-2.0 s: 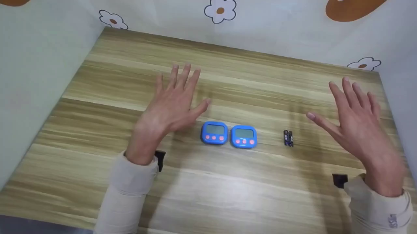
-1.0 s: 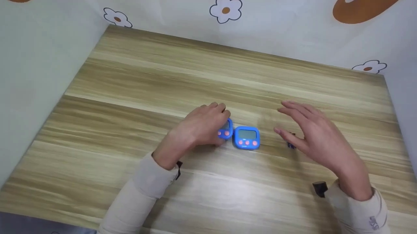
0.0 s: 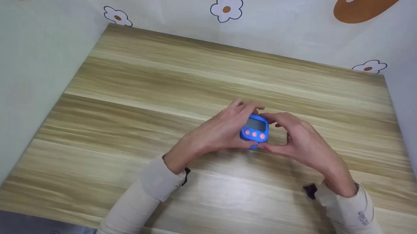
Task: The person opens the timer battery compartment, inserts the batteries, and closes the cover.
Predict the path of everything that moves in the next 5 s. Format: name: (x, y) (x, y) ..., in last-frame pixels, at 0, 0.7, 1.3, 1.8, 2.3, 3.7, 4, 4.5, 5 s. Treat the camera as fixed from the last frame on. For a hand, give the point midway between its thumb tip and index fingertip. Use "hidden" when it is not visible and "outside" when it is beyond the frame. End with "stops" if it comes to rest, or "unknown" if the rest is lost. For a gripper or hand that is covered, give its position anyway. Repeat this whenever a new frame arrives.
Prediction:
blue digital timer: (255, 129) (263, 124) (266, 123) (263, 121) (263, 124) (261, 117) (260, 119) stops
blue battery cover: hidden hidden hidden (262, 132) (263, 134) (268, 126) (271, 121) stops
left hand: (259, 129) (257, 127) (260, 128) (265, 125) (265, 128) (259, 120) (257, 121) (259, 123) (261, 126)
right hand: (258, 135) (268, 129) (267, 128) (271, 128) (271, 131) (276, 122) (270, 124) (268, 127) (270, 124)

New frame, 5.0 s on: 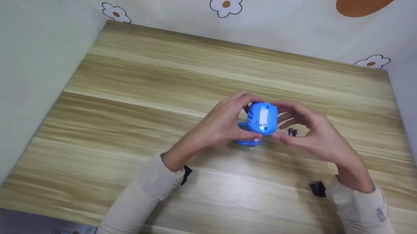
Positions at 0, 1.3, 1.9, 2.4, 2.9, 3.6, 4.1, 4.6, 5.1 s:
blue digital timer: (262, 118) (260, 115) (254, 120) (253, 120) (253, 119) (252, 112) (256, 117) (257, 119) (257, 121)
blue battery cover: (273, 120) (272, 116) (264, 121) (264, 122) (269, 122) (277, 123) (275, 131) (276, 134) (276, 134)
black AAA battery: (291, 132) (291, 132) (291, 132) (291, 132) (291, 132) (291, 132) (291, 132) (291, 132) (283, 124)
right hand: (271, 121) (268, 120) (261, 125) (261, 127) (266, 125) (276, 127) (274, 135) (288, 139) (282, 129)

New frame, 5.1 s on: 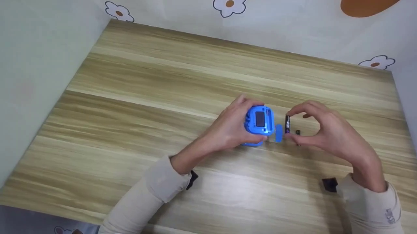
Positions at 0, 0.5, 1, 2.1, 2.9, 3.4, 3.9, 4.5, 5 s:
black AAA battery: (287, 124) (273, 129) (272, 129) (277, 125) stops
left hand: (262, 123) (264, 126) (264, 127) (269, 127) stops
right hand: (285, 130) (272, 135) (271, 136) (276, 129) (278, 127) (279, 123) (284, 125) (278, 136) (279, 136)

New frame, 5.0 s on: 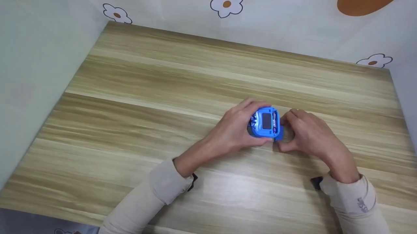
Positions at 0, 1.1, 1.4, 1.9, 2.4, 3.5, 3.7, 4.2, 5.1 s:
blue digital timer: (265, 122) (265, 124) (267, 123) (267, 122) (265, 120) (267, 117) (267, 117) (266, 118) (263, 112)
blue battery cover: (280, 133) (279, 124) (278, 123) (279, 122) (277, 120) (279, 118) (278, 117) (278, 118) (275, 113)
left hand: (268, 124) (269, 127) (269, 125) (270, 124) (269, 122) (270, 119) (269, 120) (269, 120) (266, 116)
right hand: (277, 135) (277, 129) (278, 128) (281, 125) (277, 121) (285, 120) (284, 120) (284, 121) (275, 123)

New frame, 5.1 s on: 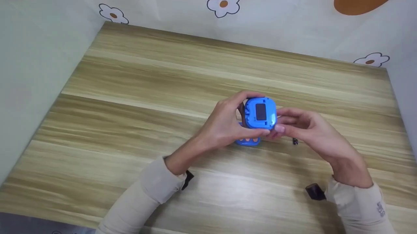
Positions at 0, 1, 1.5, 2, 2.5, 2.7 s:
blue digital timer: (261, 113) (262, 116) (263, 114) (263, 116) (231, 118) (209, 120)
left hand: (264, 116) (252, 112) (255, 114) (256, 118) (225, 116) (202, 119)
right hand: (272, 123) (268, 125) (271, 120) (270, 121) (238, 123) (215, 124)

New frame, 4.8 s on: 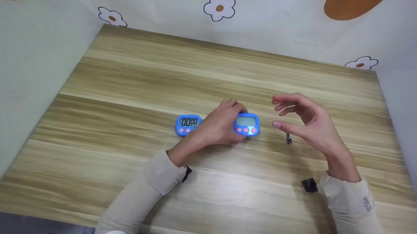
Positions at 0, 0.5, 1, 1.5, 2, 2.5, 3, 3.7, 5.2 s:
blue digital timer: (247, 125) (265, 112) (264, 113) (263, 113) (262, 115) (260, 113) (259, 108) (262, 111) (263, 115)
left hand: (243, 128) (263, 115) (263, 116) (260, 117) (260, 120) (260, 115) (257, 112) (261, 114) (263, 119)
right hand: (273, 113) (274, 116) (273, 118) (272, 117) (265, 119) (268, 119) (272, 115) (268, 118) (274, 113)

